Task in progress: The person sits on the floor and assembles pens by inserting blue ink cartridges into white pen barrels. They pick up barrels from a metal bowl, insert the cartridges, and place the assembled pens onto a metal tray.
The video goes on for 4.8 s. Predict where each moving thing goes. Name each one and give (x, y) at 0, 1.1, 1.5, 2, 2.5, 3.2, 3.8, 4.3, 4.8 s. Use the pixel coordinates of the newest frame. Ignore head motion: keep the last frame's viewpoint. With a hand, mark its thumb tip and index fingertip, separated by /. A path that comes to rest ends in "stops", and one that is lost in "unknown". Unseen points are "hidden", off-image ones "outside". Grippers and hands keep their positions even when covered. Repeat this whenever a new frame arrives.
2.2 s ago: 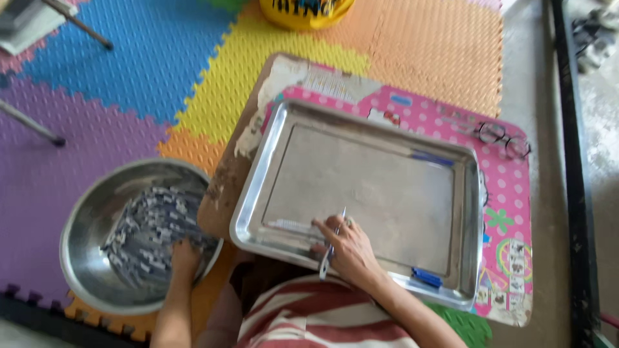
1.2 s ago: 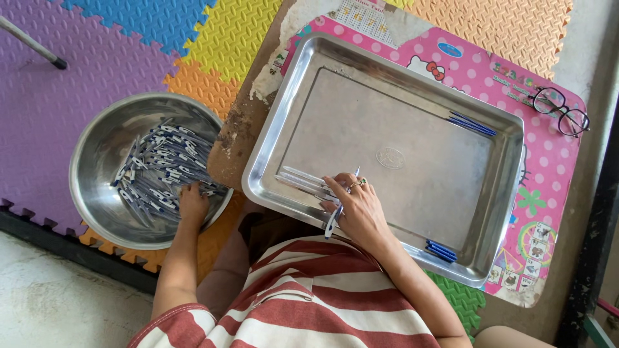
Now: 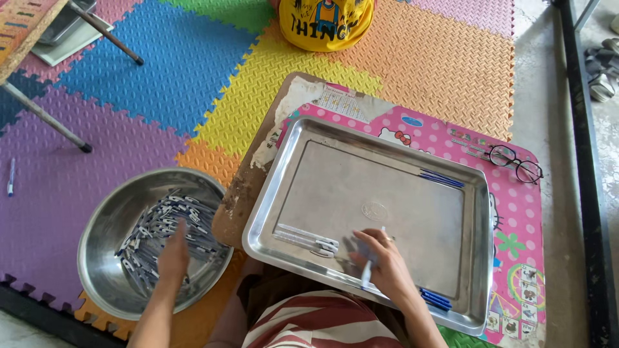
white and blue pen: (372, 259) (466, 287) (454, 270) (449, 313) (458, 264) (551, 275) (451, 313) (444, 310) (419, 285)
pen with translucent white barrel: (182, 242) (393, 263) (397, 263) (390, 251) (393, 265) (377, 281) (364, 271) (392, 277) (385, 222)
blue pen plunger: hidden hidden hidden hidden hidden (470, 234) (429, 296) stops
left hand: (180, 247)/(180, 219) (389, 281)/(389, 212) (396, 280)/(403, 220) (390, 265)/(387, 202) (396, 277)/(400, 250) (374, 291)/(388, 269) (359, 276)/(372, 255) (387, 287)/(396, 270) (383, 221)/(380, 216)
right hand: (352, 256)/(353, 233) (414, 272)/(415, 266) (410, 266)/(412, 261) (400, 273)/(401, 270) (417, 230)/(409, 240) (496, 233)/(487, 231) (439, 293)/(438, 286) (405, 280)/(403, 270) (388, 267)/(386, 260)

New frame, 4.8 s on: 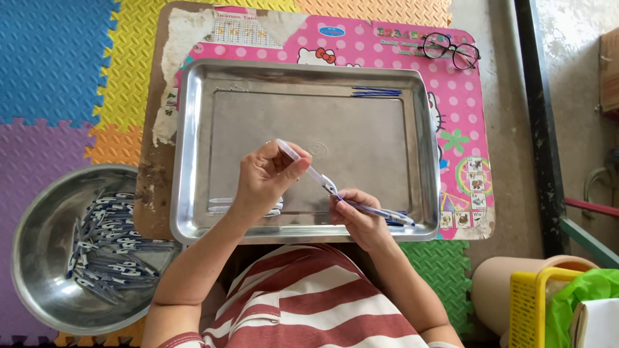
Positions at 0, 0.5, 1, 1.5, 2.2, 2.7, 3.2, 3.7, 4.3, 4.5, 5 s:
white and blue pen: (372, 210) (374, 212) (360, 210) (403, 136) (382, 104) (294, 193) (280, 198) (300, 206) (378, 212) (385, 209) (405, 188)
pen with translucent white barrel: (308, 167) (266, 151) (273, 174) (250, 165) (212, 151) (227, 174) (239, 189) stops
pen with translucent white barrel: hidden hidden hidden hidden hidden hidden hidden hidden (35, 217) (95, 190) (319, 188)
thin blue ink cartridge: (339, 197) (336, 189) (324, 185) (384, 119) (372, 92) stops
left hand: (309, 165)/(306, 159) (273, 137)/(279, 141) (300, 177)/(294, 180) (227, 87)/(229, 77) (198, 144)/(195, 139) (215, 176)/(207, 157) (165, 237)/(139, 233) (165, 250)/(164, 243) (56, 218)/(4, 211) (84, 187)/(27, 176) (300, 204)/(291, 198)
right hand: (340, 203)/(337, 196) (342, 196)/(334, 190) (339, 192)/(332, 185) (391, 123)/(390, 118) (373, 88)/(370, 81) (265, 181)/(259, 177) (260, 199)/(260, 188) (279, 201)/(274, 191) (350, 195)/(334, 192) (367, 193)/(340, 201) (362, 171)/(356, 163)

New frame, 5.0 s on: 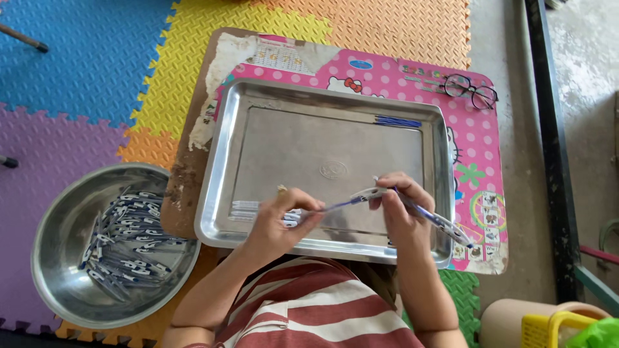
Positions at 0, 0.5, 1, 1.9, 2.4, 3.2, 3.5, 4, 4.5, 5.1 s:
white and blue pen: (426, 213) (429, 213) (421, 225) (389, 275) (419, 216) (498, 210) (497, 234) (426, 250) (431, 257) (393, 260)
pen with translucent white barrel: (343, 204) (340, 205) (349, 217) (355, 213) (354, 235) (332, 246) (332, 249) (323, 241) (328, 243) (341, 199)
blue pen plunger: hidden hidden hidden hidden hidden (433, 183) (437, 205) (406, 232) stops
thin blue ink cartridge: hidden hidden hidden hidden hidden (381, 206) (386, 215) (369, 197) (374, 198) (360, 206)
left hand: (324, 217)/(317, 210) (337, 226)/(343, 196) (347, 237)/(358, 206) (351, 236)/(360, 204) (352, 245)/(365, 219) (329, 255)/(347, 236) (329, 254)/(344, 239) (320, 245)/(335, 232) (326, 251)/(343, 232) (308, 174)/(353, 196)
right hand: (385, 192)/(379, 185) (389, 213)/(387, 211) (362, 223)/(372, 217) (356, 226)/(357, 239) (366, 189)/(362, 195) (461, 173)/(445, 169) (459, 204)/(449, 199) (415, 234)/(415, 231) (426, 213)/(414, 200) (360, 226)/(352, 218)

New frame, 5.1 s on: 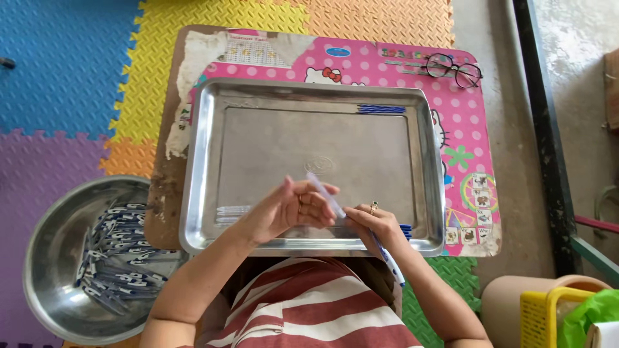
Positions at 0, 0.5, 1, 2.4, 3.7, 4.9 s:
white and blue pen: (384, 251) (377, 234) (374, 213) (372, 130) (294, 210) (395, 229)
pen with translucent white barrel: (326, 195) (316, 161) (312, 140) (215, 151) (243, 201) (248, 202)
thin blue ink cartridge: (347, 200) (337, 207) (333, 198) (375, 109) stops
left hand: (286, 174)/(337, 191) (320, 168)/(322, 159) (316, 145)/(316, 140) (210, 126)/(227, 117) (124, 231)/(108, 232) (47, 209)/outside
right hand: (349, 219)/(340, 213) (339, 216)/(328, 200) (335, 203)/(323, 186) (374, 105)/(373, 103) (274, 200)/(269, 190) (373, 219)/(368, 203)

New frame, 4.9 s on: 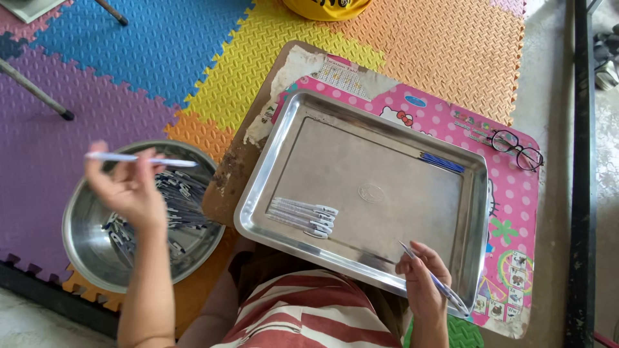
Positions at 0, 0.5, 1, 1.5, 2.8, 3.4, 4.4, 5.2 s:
white and blue pen: (433, 278) (405, 255) (475, 256) (446, 275) (428, 282) (426, 227) (468, 318) (435, 265)
pen with translucent white barrel: (140, 159) (350, 213) (372, 237) (370, 239) (370, 223) (361, 237) (345, 238) (368, 243)
left hand: (146, 153)/(102, 147) (347, 212)/(326, 183) (374, 259)/(376, 239) (375, 265)/(380, 241) (369, 245)/(369, 230) (358, 253)/(369, 237) (340, 251)/(353, 237) (360, 256)/(376, 227)
right hand: (414, 262)/(412, 245) (384, 247)/(387, 223) (436, 231)/(422, 224) (393, 253)/(403, 250) (395, 238)/(397, 245) (390, 192)/(374, 202) (446, 284)/(446, 283) (393, 231)/(391, 229)

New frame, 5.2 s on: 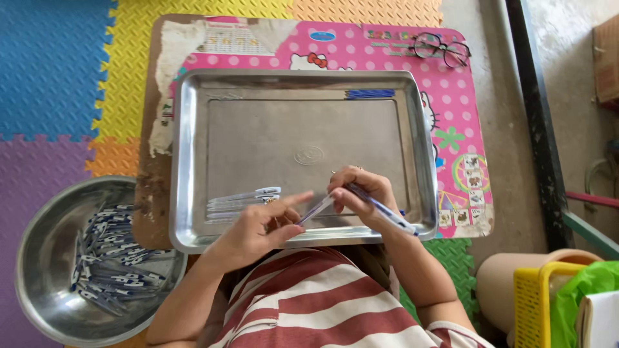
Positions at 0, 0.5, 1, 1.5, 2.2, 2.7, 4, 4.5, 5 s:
white and blue pen: (382, 208) (349, 205) (341, 209) (353, 221) (390, 150) (365, 113) (288, 192) (385, 199) (376, 216)
pen with translucent white barrel: (309, 215) (279, 164) (264, 148) (285, 205) (252, 172) (222, 142) (243, 218) (243, 218) hidden
pen with translucent white barrel: hidden hidden hidden hidden hidden hidden hidden (58, 219) (265, 197)
thin blue ink cartridge: hidden (310, 197) (300, 195) (319, 219) (378, 122) (359, 89) (367, 97) stops
left hand: (302, 232)/(310, 196) (270, 158)/(275, 155) (251, 137)/(255, 140) (289, 197)/(291, 211) (221, 68)/(210, 59) (197, 133)/(188, 114) (161, 258)/(158, 249) (84, 221)/(3, 214) (277, 210)/(233, 154)
right hand: (332, 191)/(331, 189) (311, 201)/(308, 194) (304, 203)/(294, 193) (320, 218)/(305, 216) (378, 124)/(378, 123) (349, 89)/(346, 82) (267, 186)/(257, 174) (375, 191)/(352, 207) (342, 217)/(341, 209)

